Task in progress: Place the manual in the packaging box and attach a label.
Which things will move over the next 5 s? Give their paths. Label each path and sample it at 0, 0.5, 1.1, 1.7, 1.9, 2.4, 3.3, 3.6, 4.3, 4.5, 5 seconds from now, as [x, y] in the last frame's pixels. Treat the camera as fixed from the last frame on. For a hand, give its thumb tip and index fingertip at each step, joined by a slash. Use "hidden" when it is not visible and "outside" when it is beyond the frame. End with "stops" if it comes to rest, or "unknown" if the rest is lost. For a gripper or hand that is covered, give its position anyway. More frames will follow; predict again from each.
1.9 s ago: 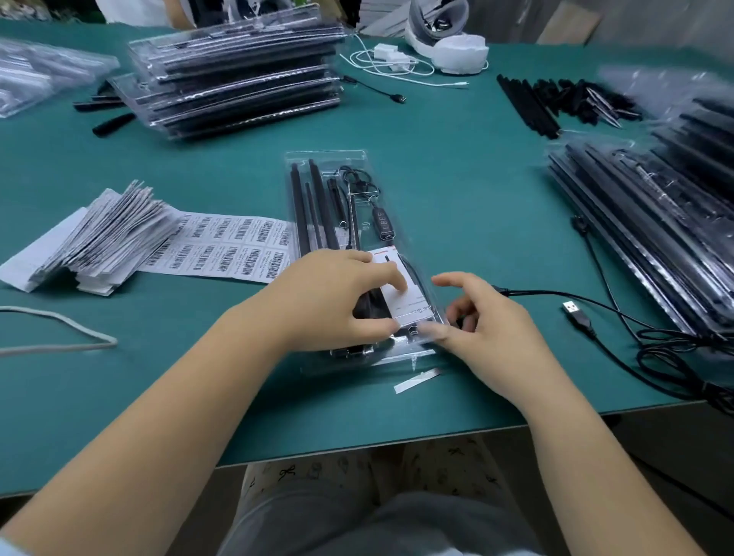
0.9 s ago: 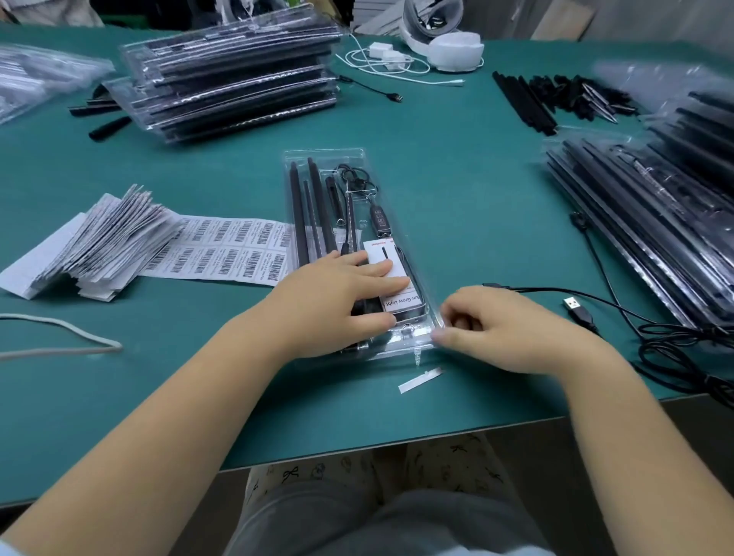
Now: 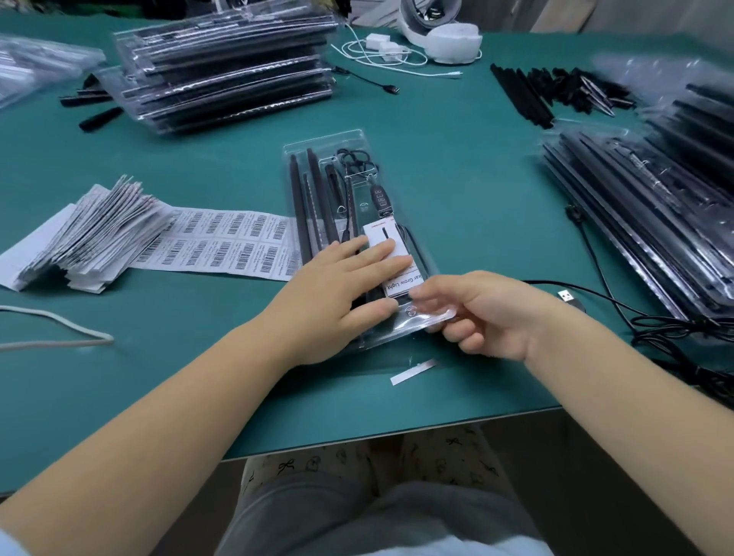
clear blister pack with black lamp parts: [353, 232] [355, 223] [365, 183] [374, 177] [394, 200] [391, 221] [405, 210] [432, 190] [444, 192] [460, 183] [444, 190]
small white manual card: [393, 257] [397, 251] [397, 181] hidden hidden hidden hidden hidden hidden hidden hidden
left hand: [394, 297]/[408, 253] [387, 297]/[411, 245] [379, 168]/[362, 162] [335, 226]/[350, 214] [364, 240]/[372, 233] [377, 252]/[365, 254] [348, 225]/[358, 240] [385, 258]/[376, 266] [370, 273]/[381, 263] [378, 246]/[377, 249] [382, 245]/[381, 245]
right hand: [402, 299]/[415, 309] [395, 312]/[412, 318] [432, 224]/[453, 247] [425, 184]/[435, 189] [421, 203]/[413, 215] [407, 230]/[415, 231] [417, 225]/[426, 223] [434, 210]/[444, 211] [441, 196]/[472, 199] [453, 194]/[467, 203] [449, 203]/[455, 214]

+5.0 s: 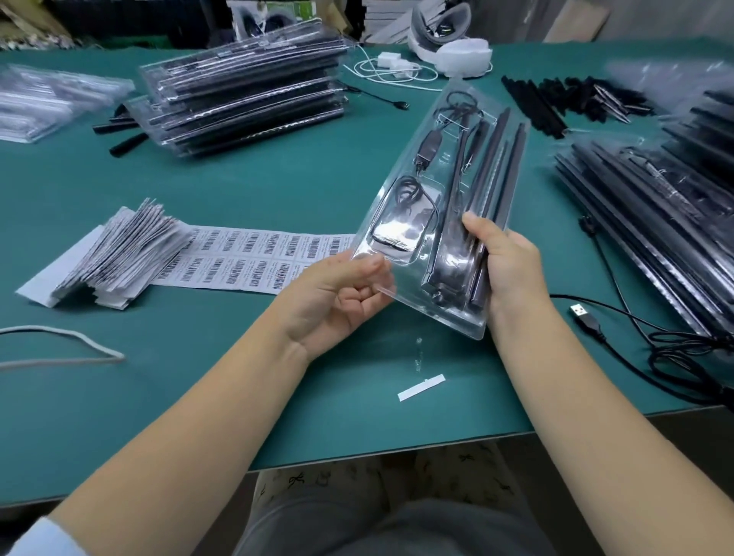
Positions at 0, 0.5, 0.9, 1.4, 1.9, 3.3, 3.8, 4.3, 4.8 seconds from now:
clear blister pack with black lamp parts: [450, 206] [461, 207] [473, 201] [468, 205] [416, 214] [415, 275] stops
left hand: [388, 261]/[387, 262] [377, 242]/[381, 246] [383, 257]/[391, 263] [380, 251]/[391, 262] [351, 241]/[350, 232] [344, 261]/[337, 250] [331, 263]/[323, 236] [345, 276]/[327, 236] [349, 274]/[327, 235]
right hand: [456, 217]/[462, 228] [461, 215]/[479, 229] [464, 205]/[491, 221] [463, 211]/[485, 228] [425, 229]/[437, 230] [332, 250]/[336, 251] [339, 267]/[343, 251] [337, 261]/[350, 260] [349, 250]/[366, 256]

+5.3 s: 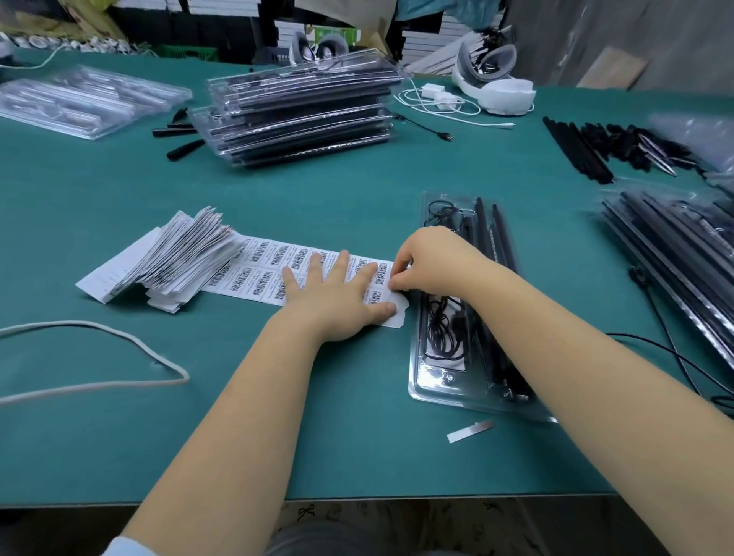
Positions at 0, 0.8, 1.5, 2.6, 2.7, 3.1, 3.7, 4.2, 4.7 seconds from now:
clear blister pack with black lamp parts: [470, 312] [470, 312] [470, 312] [470, 303] [472, 307] [473, 367] stops
strip of barcode labels: [292, 274] [294, 275] [296, 275] [303, 274] [302, 275] [308, 273] stops
small barcode sticker: hidden [389, 276] [400, 278] [455, 221] [458, 215] [440, 263] [443, 261] [462, 211] [444, 242]
left hand: [392, 301]/[373, 259] [386, 284]/[379, 258] [384, 279]/[396, 255] [388, 283]/[405, 291] [391, 287]/[406, 290] [428, 287]/[419, 243] [429, 266]/[434, 272] [422, 270]/[433, 256] [447, 309]/[444, 271]
right hand: [391, 276]/[391, 283] [378, 271]/[407, 285] [406, 251]/[399, 247] [445, 288]/[467, 225] [441, 294]/[466, 220] [459, 284]/[445, 267] [455, 252]/[452, 247] [470, 203]/[468, 212] [453, 228]/[456, 247]

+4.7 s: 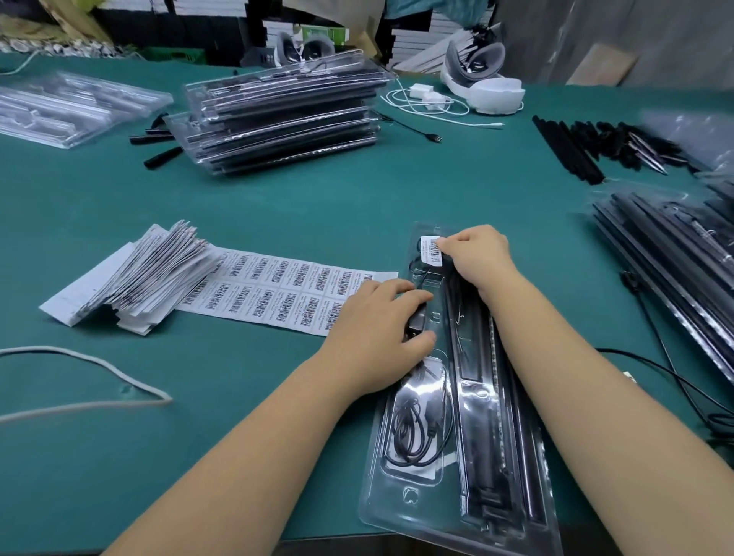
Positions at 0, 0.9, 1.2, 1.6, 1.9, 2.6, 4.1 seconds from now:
clear blister pack with black lamp parts: [461, 378] [461, 378] [461, 378] [461, 378] [461, 378] [460, 382] [433, 223]
strip of barcode labels: [284, 292] [284, 292] [284, 292] [280, 287] [274, 311] stops
small barcode sticker: [431, 250] [436, 250] [436, 250] [436, 250] [436, 250] [435, 252] [314, 202]
left hand: [433, 324]/[430, 283] [435, 325]/[433, 283] [431, 326]/[431, 283] [429, 318]/[414, 296] [427, 317]/[416, 292] [428, 317]/[396, 308] [321, 195]/[326, 207]
right hand: [440, 236]/[444, 254] [461, 236]/[478, 220] [406, 256]/[420, 225] [410, 270]/[420, 243] [410, 274]/[414, 272] [450, 240]/[451, 245] [604, 216]/[541, 232]

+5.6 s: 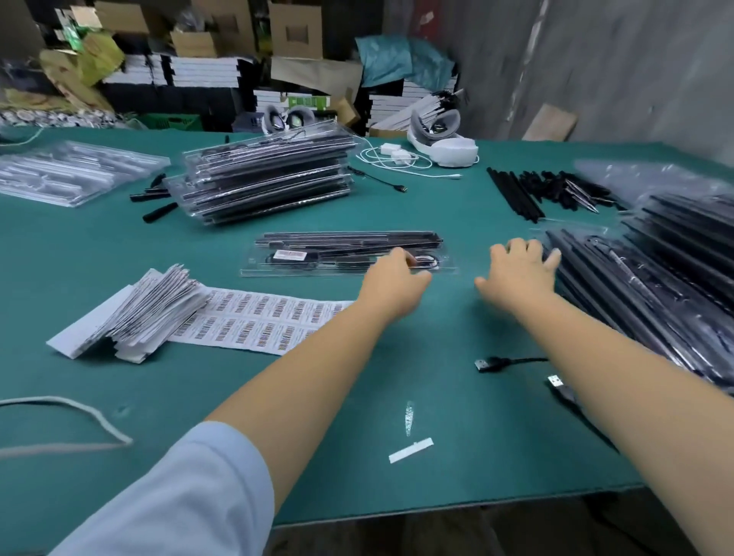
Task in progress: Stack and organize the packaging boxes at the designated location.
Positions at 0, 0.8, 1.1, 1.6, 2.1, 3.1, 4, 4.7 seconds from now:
clear blister pack with black lamp parts: [642, 298] [536, 298] [450, 281] [365, 284] [364, 291] [355, 288] [346, 314] [345, 314]
black USB cable: [510, 362] [556, 412] [429, 406] [362, 412] [362, 420] [450, 428] [536, 223] [424, 261]
left hand: [423, 271]/[411, 263] [513, 264]/[549, 292] [424, 313]/[451, 298] [345, 294]/[353, 304] [337, 300]/[323, 275] [346, 316]/[326, 281] [343, 339]/[319, 313] [356, 251]/[359, 269]
right hand: [482, 276]/[499, 256] [497, 248]/[511, 254] [458, 231]/[464, 251] [401, 293]/[398, 291] [402, 308]/[408, 307] [450, 434]/[469, 443] [547, 220]/[522, 226] [433, 264]/[425, 265]

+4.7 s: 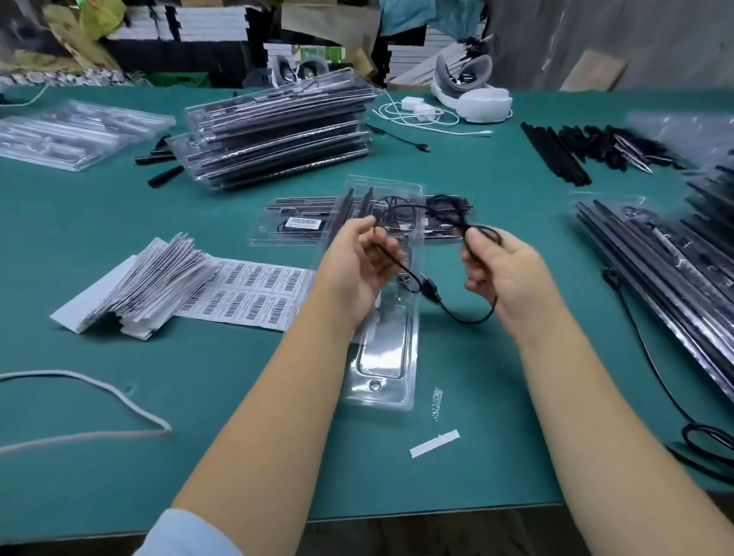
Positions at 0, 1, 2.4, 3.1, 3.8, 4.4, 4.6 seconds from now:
black USB cable: [453, 229] [438, 239] [373, 289] [421, 285] [457, 313] [455, 304] [452, 275]
left hand: [377, 218]/[380, 239] [391, 225]/[411, 223] [373, 208]/[365, 231] [420, 219]/[448, 246] [444, 328]/[458, 249] [448, 285]/[450, 287] [441, 270]/[450, 267]
right hand: [465, 234]/[456, 234] [441, 245]/[442, 242] [407, 292]/[405, 291] [400, 284]/[399, 279] [454, 284]/[456, 300] [443, 273]/[443, 283] [450, 255]/[449, 269]

